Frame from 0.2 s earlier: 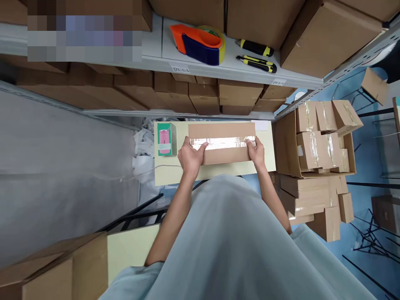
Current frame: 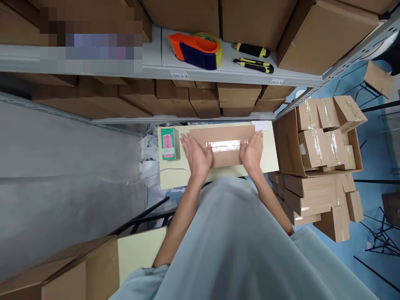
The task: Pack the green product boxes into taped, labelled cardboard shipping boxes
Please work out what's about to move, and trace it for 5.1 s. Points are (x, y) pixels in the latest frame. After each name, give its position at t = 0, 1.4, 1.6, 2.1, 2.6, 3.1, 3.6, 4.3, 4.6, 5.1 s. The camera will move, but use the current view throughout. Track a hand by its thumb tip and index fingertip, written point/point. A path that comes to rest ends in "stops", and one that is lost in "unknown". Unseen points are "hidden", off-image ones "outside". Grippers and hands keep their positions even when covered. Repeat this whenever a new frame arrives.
labelled cardboard shipping box: (223, 146) (215, 144) (214, 147) (208, 138) (207, 142) (197, 143) (185, 145) (206, 144) (202, 164) (126, 281)
right hand: (242, 140)/(253, 130) (248, 151)/(244, 155) (248, 146)/(244, 150) (252, 133)/(242, 138) (239, 143)/(240, 144) (240, 139)/(247, 141) (210, 134)/(228, 127) (231, 142)/(238, 146) (228, 152)/(234, 155) (141, 237)/(165, 221)

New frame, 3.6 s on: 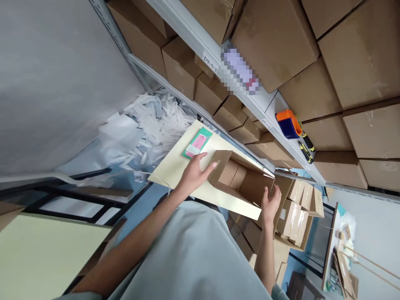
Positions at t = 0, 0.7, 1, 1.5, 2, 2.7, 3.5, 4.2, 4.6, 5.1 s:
labelled cardboard shipping box: (241, 180) (248, 185) (239, 203) outside hidden hidden hidden hidden hidden hidden
crumpled white paper ball: hidden hidden hidden hidden outside outside outside outside (7, 299) (45, 271)
left hand: (214, 165)/(208, 154) (222, 178)/(222, 170) (202, 208)/(204, 201) outside unknown
right hand: (268, 188)/(273, 184) (266, 195)/(259, 194) (260, 202)/(254, 201) (172, 267)/(183, 249) outside unknown

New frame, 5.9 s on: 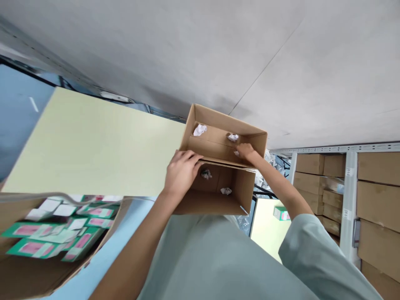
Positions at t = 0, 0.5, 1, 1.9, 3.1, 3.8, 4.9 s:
labelled cardboard shipping box: (214, 189) (213, 192) (215, 195) (263, 246) (295, 275) (293, 274) (293, 274)
green and pink product box: (281, 213) (281, 213) (281, 213) (281, 213) (281, 213) (288, 214) (320, 277)
crumpled white and green paper ball: (206, 173) (206, 173) (206, 173) (252, 218) (278, 252) (277, 249) (277, 249)
crumpled white paper ball: (226, 191) (226, 191) (226, 191) (248, 249) (268, 276) stops
crumpled white paper ball: (238, 153) (213, 192) (180, 201) (253, 229) (298, 266) hidden hidden
left hand: (200, 161)/(204, 158) (199, 165)/(206, 156) (176, 198)/(163, 176) (251, 232)/(248, 223) (306, 264)/(297, 247) (297, 234)/(297, 216) (338, 296)/(343, 284)
right hand: (240, 154)/(237, 150) (208, 201)/(209, 189) (248, 207)/(254, 200) outside outside outside outside

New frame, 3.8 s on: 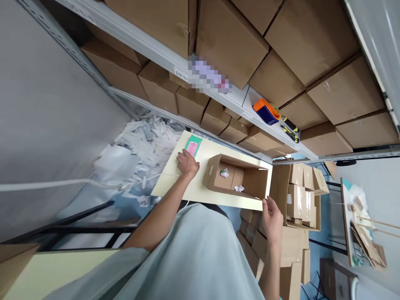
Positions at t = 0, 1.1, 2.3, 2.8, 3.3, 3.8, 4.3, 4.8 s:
labelled cardboard shipping box: (236, 178) (236, 178) (236, 178) (236, 178) (236, 179) (238, 180) (228, 210) outside
green and pink product box: (191, 149) (229, 174) (231, 174) (239, 179) (234, 180) (236, 184) (216, 223) outside
crumpled white and green paper ball: (224, 172) (224, 172) (224, 172) (224, 172) (225, 172) (227, 172) (170, 225) outside
crumpled white paper ball: (239, 188) (239, 188) (239, 188) (239, 188) (238, 189) (240, 190) (231, 205) (118, 292)
crumpled white paper ball: hidden hidden hidden (225, 178) (221, 181) (208, 204) (189, 238) outside
left hand: (203, 160)/(184, 149) (227, 191)/(225, 171) (236, 176)/(232, 170) (221, 179)/(209, 169) (216, 179)/(214, 176) (217, 182)/(218, 180) (182, 248)/(186, 230) outside
right hand: (265, 200)/(265, 197) (276, 190)/(283, 171) unknown

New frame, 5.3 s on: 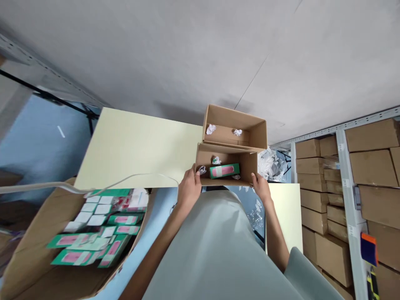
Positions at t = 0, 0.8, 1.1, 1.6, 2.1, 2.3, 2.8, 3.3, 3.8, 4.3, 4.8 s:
labelled cardboard shipping box: (226, 166) (228, 162) (227, 163) (228, 162) (228, 163) (227, 163) (225, 164) (238, 185) (292, 225) (321, 264) (325, 263)
green and pink product box: (224, 171) (222, 167) (222, 167) (222, 167) (222, 167) (222, 167) (222, 167) (235, 186) (279, 219) (300, 254) (302, 248)
crumpled white and green paper ball: (216, 160) (216, 155) (216, 155) (216, 155) (216, 155) (216, 155) (216, 155) (228, 168) (270, 196) (289, 228) (286, 227)
crumpled white paper ball: (236, 177) (235, 175) (235, 175) (235, 175) (235, 175) (235, 175) (235, 175) (244, 194) (284, 235) (309, 279) (318, 277)
crumpled white paper ball: (202, 170) hidden hidden hidden hidden hidden (203, 170) (213, 183) (278, 209) (314, 247) (318, 247)
crumpled white paper ball: (238, 132) (235, 135) (234, 140) (231, 152) (228, 168) (230, 168) (232, 175) (243, 195) (292, 236) (316, 277) (318, 274)
large crumpled white paper ball: (211, 129) (211, 129) (209, 128) (218, 124) (222, 167) (210, 164) (206, 162) (219, 174) (283, 205) (318, 246) (322, 248)
left hand: (196, 172)/(196, 165) (205, 146)/(198, 133) (203, 147)/(198, 135) (204, 148)/(198, 135) (205, 148)/(200, 135) (205, 149)/(200, 135) (199, 165)/(185, 155) (206, 188)/(205, 180) (276, 210)/(274, 199) (317, 244)/(313, 234) (321, 244)/(319, 237)
right hand: (253, 173)/(252, 178) (233, 134)/(235, 131) (218, 130)/(213, 123) (223, 128)/(220, 119) (227, 171)/(223, 161) (230, 170)/(229, 161) (253, 171)/(259, 164) (266, 198)/(261, 206) (309, 254)/(300, 259) (325, 299)/(316, 292) (319, 284)/(317, 281)

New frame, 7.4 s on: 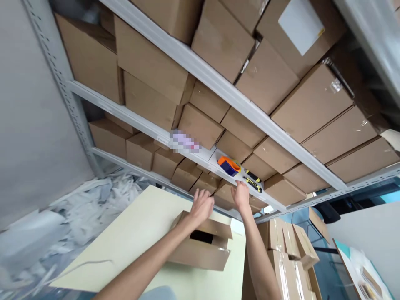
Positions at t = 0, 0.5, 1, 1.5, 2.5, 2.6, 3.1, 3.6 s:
orange and blue tape dispenser: (229, 166) (227, 164) (207, 224) (224, 233) (208, 266) (204, 267) (223, 258) (223, 229)
left hand: (209, 205)/(213, 206) (217, 198)/(220, 201) (192, 240)/(193, 238) (197, 245)/(206, 243) (177, 263)/(184, 269) (175, 262)/(178, 270) (159, 237)/(157, 244) (166, 223)/(168, 231)
right hand: (233, 187)/(235, 182) (229, 171)/(231, 166) (200, 237)/(201, 229) (205, 244)/(198, 243) (206, 279)/(205, 281) (199, 284)/(202, 288) (217, 268)/(228, 267) (216, 235)/(223, 240)

